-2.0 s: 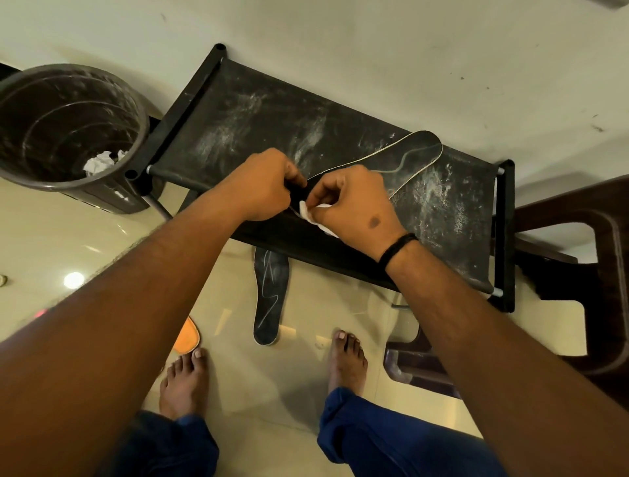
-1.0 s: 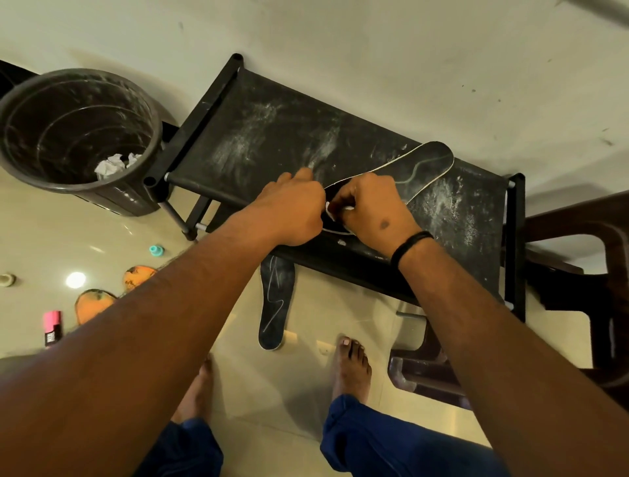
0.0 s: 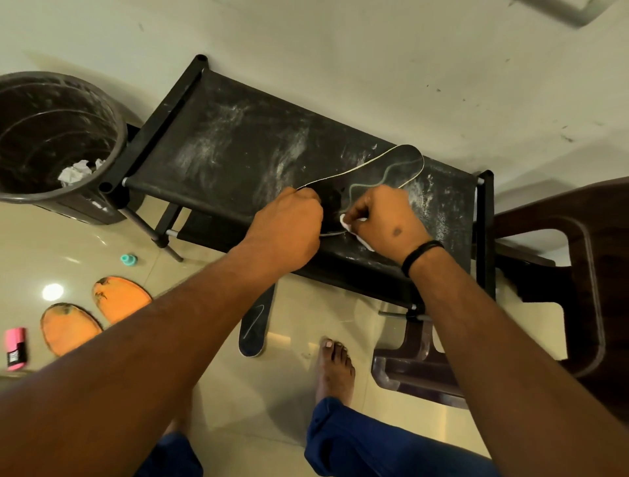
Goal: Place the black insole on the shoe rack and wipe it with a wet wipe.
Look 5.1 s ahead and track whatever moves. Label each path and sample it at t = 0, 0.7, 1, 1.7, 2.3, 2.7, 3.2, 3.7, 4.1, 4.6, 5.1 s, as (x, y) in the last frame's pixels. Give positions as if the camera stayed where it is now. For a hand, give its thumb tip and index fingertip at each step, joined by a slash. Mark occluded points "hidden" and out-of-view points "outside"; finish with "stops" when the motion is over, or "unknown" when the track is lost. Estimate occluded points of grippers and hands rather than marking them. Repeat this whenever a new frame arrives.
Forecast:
white wet wipe: (347, 223) (331, 215) (351, 203) (337, 212) (351, 200) (338, 215) (353, 213) (342, 217) (332, 215) (342, 217) (343, 209)
left hand: (312, 230)/(321, 210) (309, 231)/(315, 221) (306, 230)/(319, 220) (309, 228)/(323, 212) stops
right hand: (350, 220)/(347, 222) (342, 211)/(331, 207) (366, 203)/(352, 197) (338, 211)/(327, 208) (358, 200)/(353, 199) (346, 209)/(346, 211) (352, 208)/(352, 212) (350, 212)/(347, 214) (340, 213)/(333, 215) (345, 211)/(342, 212) (350, 200)/(348, 202)

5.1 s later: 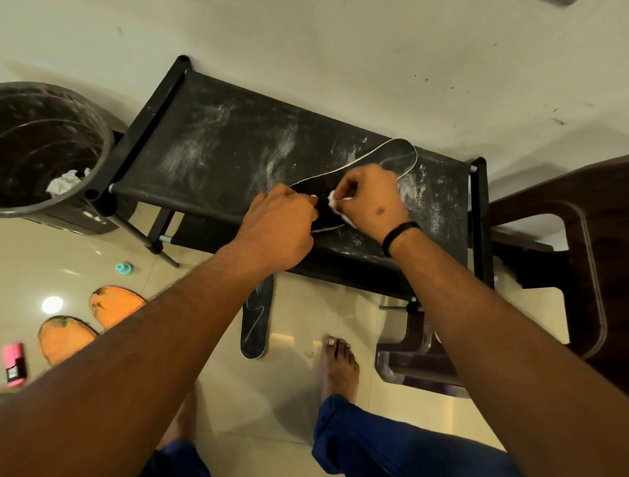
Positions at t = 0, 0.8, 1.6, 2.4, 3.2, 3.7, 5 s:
white wet wipe: (336, 205) (328, 202) (345, 194) (341, 181) (322, 198) (316, 193) (361, 192)
left hand: (305, 229)/(320, 208) (303, 229)/(317, 215) (301, 228)/(320, 207) (300, 225)/(321, 201) (303, 228)/(318, 217) (300, 227)/(313, 220) (300, 224)/(319, 196)
right hand: (343, 195)/(341, 198) (330, 201)/(325, 201) (350, 195)/(340, 196) (358, 187)/(346, 183) (336, 199)/(325, 197) (329, 200)/(326, 203) (368, 198)/(359, 196)

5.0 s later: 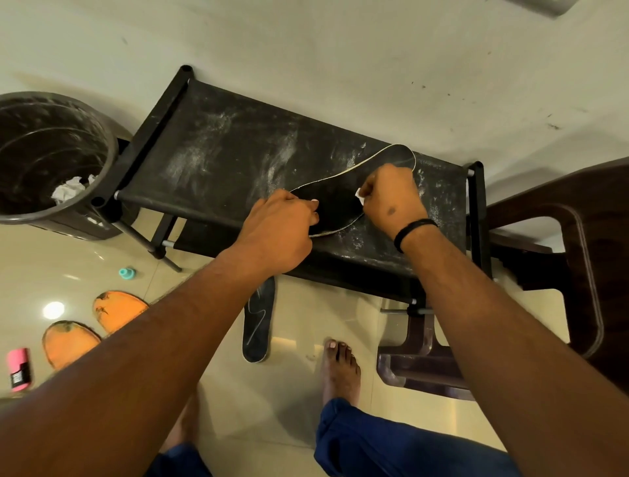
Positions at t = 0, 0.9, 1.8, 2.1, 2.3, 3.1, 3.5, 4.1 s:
black insole with white edge: (338, 190) (339, 189) (340, 190) (340, 190) (341, 191) (322, 202) stops
white wet wipe: (361, 197) (345, 221) (364, 200) (316, 223) (358, 202) (317, 226) (334, 213) (321, 222)
left hand: (301, 229)/(320, 201) (302, 227)/(322, 206) (303, 221)/(313, 198) (302, 228)/(313, 214) (303, 224)/(314, 197) (267, 224)/(273, 200) (314, 230)/(317, 221) (314, 229)/(309, 213)
right hand: (367, 202)/(359, 201) (352, 215)/(343, 218) (371, 201)/(363, 202) (322, 218)/(318, 222) (361, 201)/(356, 203) (325, 219)/(315, 222) (341, 210)/(332, 212) (326, 217)/(329, 209)

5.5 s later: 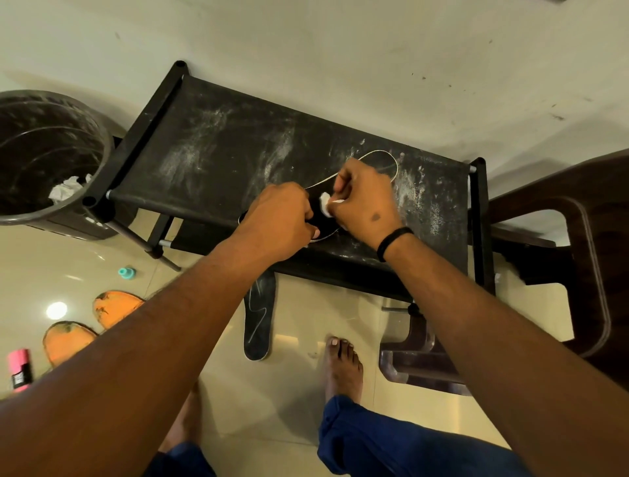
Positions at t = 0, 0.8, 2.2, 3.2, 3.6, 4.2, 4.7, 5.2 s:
white wet wipe: (327, 204) (360, 203) (342, 194) (340, 208) (336, 193) (332, 201) (343, 200) (345, 206)
left hand: (316, 228)/(311, 219) (317, 225)/(310, 215) (316, 228)/(310, 223) (316, 226)/(310, 223) (316, 226)/(310, 224) (317, 227)/(309, 225) (316, 227)/(310, 221) (329, 235)/(312, 218)
right hand: (333, 200)/(336, 192) (369, 197)/(367, 190) (355, 196)/(343, 187) (350, 208)/(338, 202) (349, 195)/(338, 186) (345, 204)/(331, 194) (348, 205)/(337, 196) (355, 208)/(344, 202)

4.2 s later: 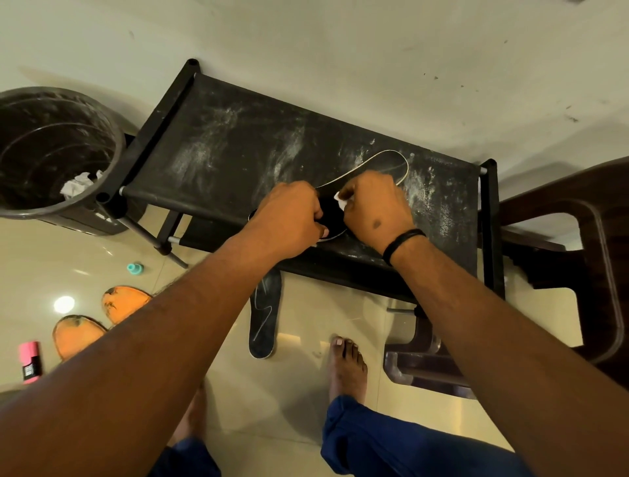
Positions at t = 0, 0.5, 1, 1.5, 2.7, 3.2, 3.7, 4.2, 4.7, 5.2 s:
black insole with white edge: (329, 198) (329, 198) (330, 198) (329, 199) (308, 210) (312, 206) stops
white wet wipe: (341, 201) (352, 200) (354, 206) (356, 212) (323, 230) (364, 206) (373, 202) (375, 203) (358, 205) (357, 196)
left hand: (325, 227)/(318, 224) (325, 226)/(318, 221) (337, 234)/(320, 217) (335, 232)/(322, 214) (310, 240)/(296, 224) (328, 231)/(321, 207) stops
right hand: (353, 203)/(340, 193) (357, 204)/(346, 195) (364, 208)/(352, 202) (361, 210)/(352, 210) (333, 224)/(317, 223) (366, 203)/(362, 201) (373, 201)/(368, 200) (378, 200)/(376, 199) (362, 202)/(358, 200) (361, 196)/(356, 188)

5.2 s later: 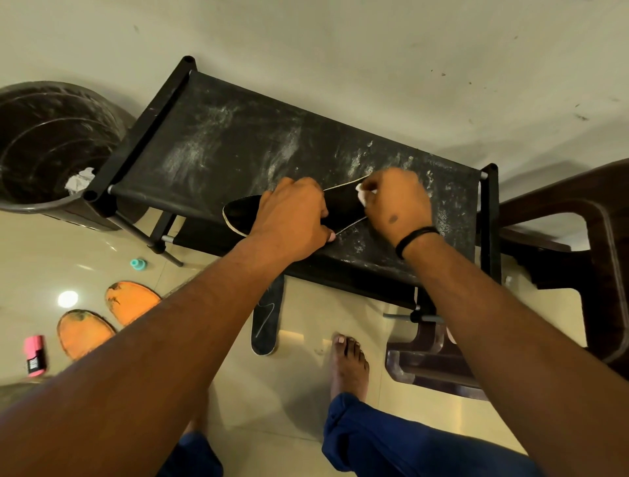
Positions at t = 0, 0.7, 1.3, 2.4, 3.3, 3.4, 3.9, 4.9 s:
black insole with white edge: (317, 204) (319, 204) (316, 204) (319, 204) (318, 204) (318, 204) (294, 207) (285, 219)
white wet wipe: (362, 194) (361, 193) (331, 198) (350, 203) (353, 206) (356, 206) (373, 191) (375, 209)
left hand: (334, 229)/(327, 207) (334, 230)/(326, 211) (334, 230)/(323, 214) (335, 231)/(326, 211) (334, 231)/(327, 209) (336, 231)/(328, 207) (323, 238)/(319, 194) (340, 227)/(339, 213)
right hand: (366, 193)/(360, 185) (365, 194)/(356, 189) (340, 193)/(331, 195) (353, 199)/(348, 198) (357, 200)/(351, 203) (364, 199)/(354, 201) (374, 184)/(367, 183) (379, 206)/(371, 208)

